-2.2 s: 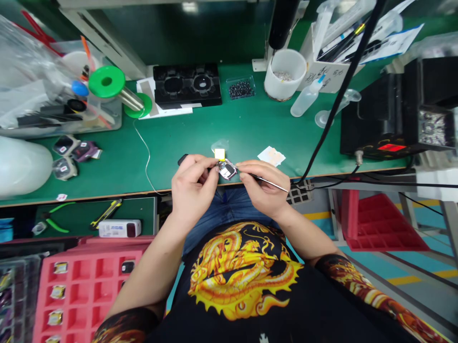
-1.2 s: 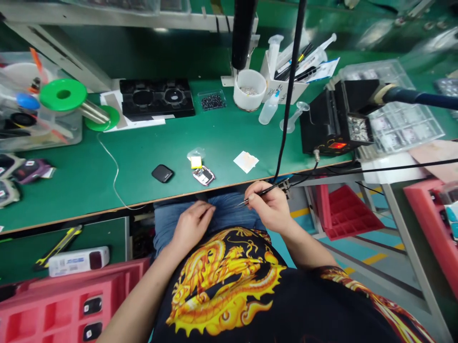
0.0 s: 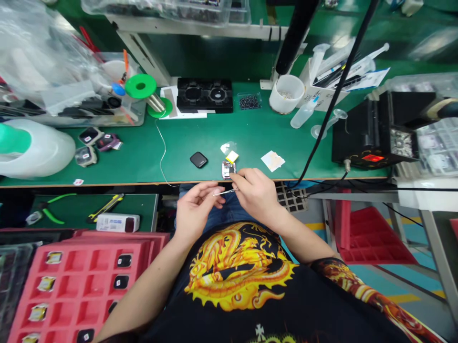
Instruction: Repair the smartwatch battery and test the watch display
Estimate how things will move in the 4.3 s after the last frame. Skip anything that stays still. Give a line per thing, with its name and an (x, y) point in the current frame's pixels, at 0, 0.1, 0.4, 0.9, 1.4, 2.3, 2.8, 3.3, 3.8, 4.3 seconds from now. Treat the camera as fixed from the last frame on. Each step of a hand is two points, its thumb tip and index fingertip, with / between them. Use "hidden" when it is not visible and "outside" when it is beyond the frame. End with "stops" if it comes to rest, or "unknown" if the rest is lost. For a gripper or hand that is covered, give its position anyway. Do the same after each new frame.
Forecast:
purple smartwatch with attached battery: (229, 169) (226, 171) (225, 176) (218, 197) (221, 200) (225, 205) stops
black tweezers: (230, 191) (226, 194) (223, 203) (256, 197) (258, 212) (257, 214) (258, 213) (252, 216) (254, 211) (249, 219)
left hand: (221, 190)/(219, 184) (221, 186)/(218, 179) (222, 185)/(219, 178) (213, 191)/(216, 190) (224, 195)/(222, 192) (230, 203)/(233, 196) (234, 204)/(233, 195) (230, 201)/(231, 193) stops
right hand: (235, 181)/(230, 177) (231, 182)/(228, 181) (228, 187)/(226, 187) (242, 196)/(237, 189) (232, 209)/(229, 202) (234, 208)/(233, 205) (236, 204)/(233, 203) (237, 203)/(232, 201) (236, 201)/(233, 201) (235, 204)/(231, 202)

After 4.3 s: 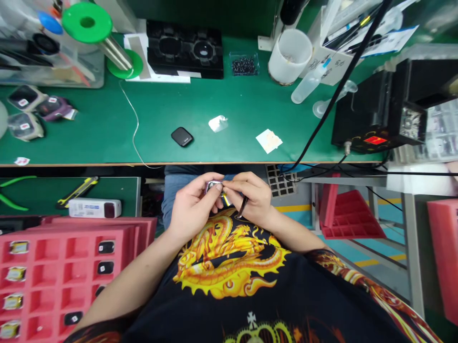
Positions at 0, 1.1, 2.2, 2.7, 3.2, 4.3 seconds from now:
black tweezers: (243, 205) (251, 179) (237, 183) (239, 181) (235, 187) (237, 185)
left hand: (223, 184)/(224, 178) (222, 189)/(221, 182) (217, 182)/(217, 175) (216, 183)/(215, 173) (219, 186)/(219, 178) (215, 183)/(219, 177)
right hand: (227, 189)/(222, 186) (224, 187)/(228, 184) (217, 194)/(216, 188) (221, 191)/(221, 190) (219, 193)/(222, 195) (216, 191)/(219, 191)

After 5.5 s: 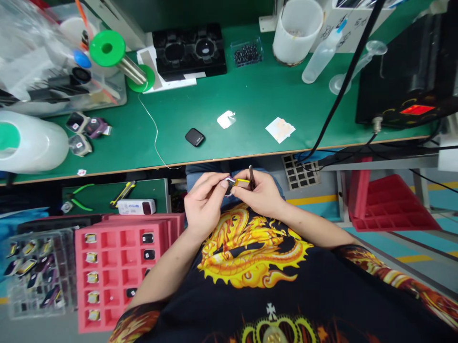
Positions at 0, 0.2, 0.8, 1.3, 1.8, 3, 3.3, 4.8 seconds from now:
purple smartwatch with attached battery: (230, 184) (231, 183) (231, 182) (231, 178) (232, 177) (222, 181) (217, 186) (218, 201)
black tweezers: (251, 177) (250, 170) (258, 169) (238, 204) (239, 204) (277, 139) (279, 117) (260, 87)
left hand: (227, 182)/(231, 174) (228, 179)/(229, 172) (232, 181)/(229, 172) (233, 183)/(230, 169) (234, 186)/(227, 168) (227, 183)/(221, 170) (221, 187)/(219, 176) (217, 208)/(219, 192)
right hand: (230, 190)/(233, 186) (230, 186)/(237, 184) (236, 175)/(237, 174) (237, 184)/(233, 181) (239, 184)/(234, 181) (278, 143)/(276, 132) (279, 133)/(277, 112) (212, 203)/(217, 197)

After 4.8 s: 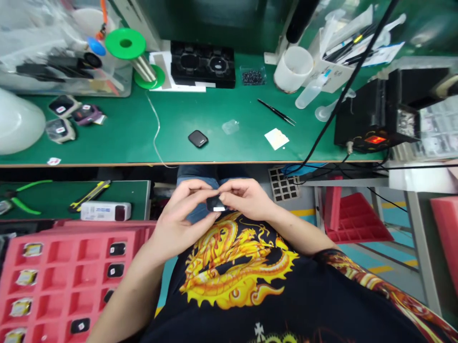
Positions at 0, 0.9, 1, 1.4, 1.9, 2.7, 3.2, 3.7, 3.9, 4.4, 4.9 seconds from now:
purple smartwatch with attached battery: (217, 203) (208, 195) (203, 184) (204, 186) (199, 198) (181, 192) (162, 145) (187, 112) (211, 48) (227, 60) (226, 66)
small white paper sheet: (276, 139) (276, 139) (273, 133) (266, 158) (202, 55) (189, 62) stops
left hand: (214, 211)/(220, 193) (211, 202)/(206, 186) (208, 200)/(201, 183) (211, 197)/(206, 179) (207, 207)/(203, 189) (190, 202)/(186, 180) (181, 155)/(167, 133) (206, 126)/(193, 103) (228, 70)/(212, 38) (238, 83)/(232, 42) (235, 85)/(233, 52)
right hand: (213, 203)/(216, 199) (258, 164)/(256, 151) (265, 157)/(272, 136) (270, 167)/(261, 158) (211, 55)/(202, 54) (271, 113)/(274, 99) (275, 91)/(270, 92) (305, 139)/(283, 158) (261, 14)/(241, 63) (231, 52)/(232, 62) (228, 49)/(228, 65)

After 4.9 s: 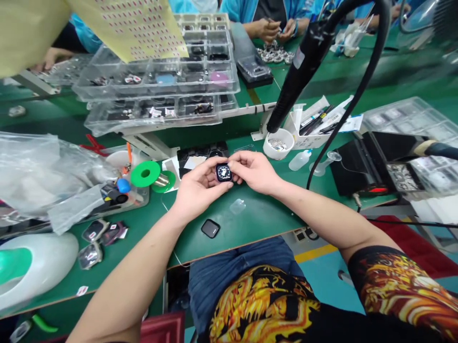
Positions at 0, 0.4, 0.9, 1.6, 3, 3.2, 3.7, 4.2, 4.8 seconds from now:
purple smartwatch with attached battery: (224, 172) (212, 163) (222, 173) (217, 167) (208, 188) stops
left hand: (234, 187)/(228, 161) (228, 176)/(214, 152) (228, 187)/(228, 162) (219, 176)/(221, 159) (203, 154)/(218, 185) stops
right hand: (224, 163)/(225, 166) (228, 171)/(219, 161) (224, 164)/(222, 163) (224, 174)/(224, 172) (211, 198)/(222, 194) (211, 197)/(222, 195) (209, 200)/(222, 195) (210, 199)/(222, 196) (211, 197)/(222, 194)

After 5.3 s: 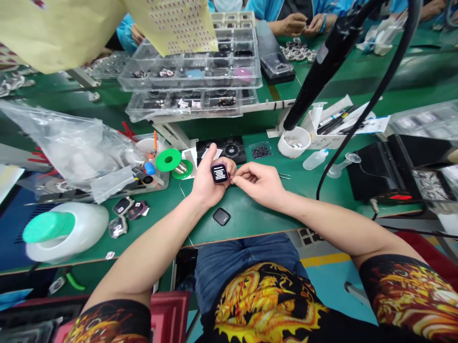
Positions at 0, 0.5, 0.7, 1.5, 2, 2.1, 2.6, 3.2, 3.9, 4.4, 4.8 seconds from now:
right hand: (232, 179)/(235, 180) (234, 179)/(231, 179) (232, 184)/(225, 179) (232, 185)/(228, 184) (232, 186)/(226, 185) (232, 185)/(225, 184) (234, 181)/(225, 179) (234, 184)/(224, 182) (236, 181)/(228, 182) (233, 183)/(223, 179) (237, 178)/(228, 176)

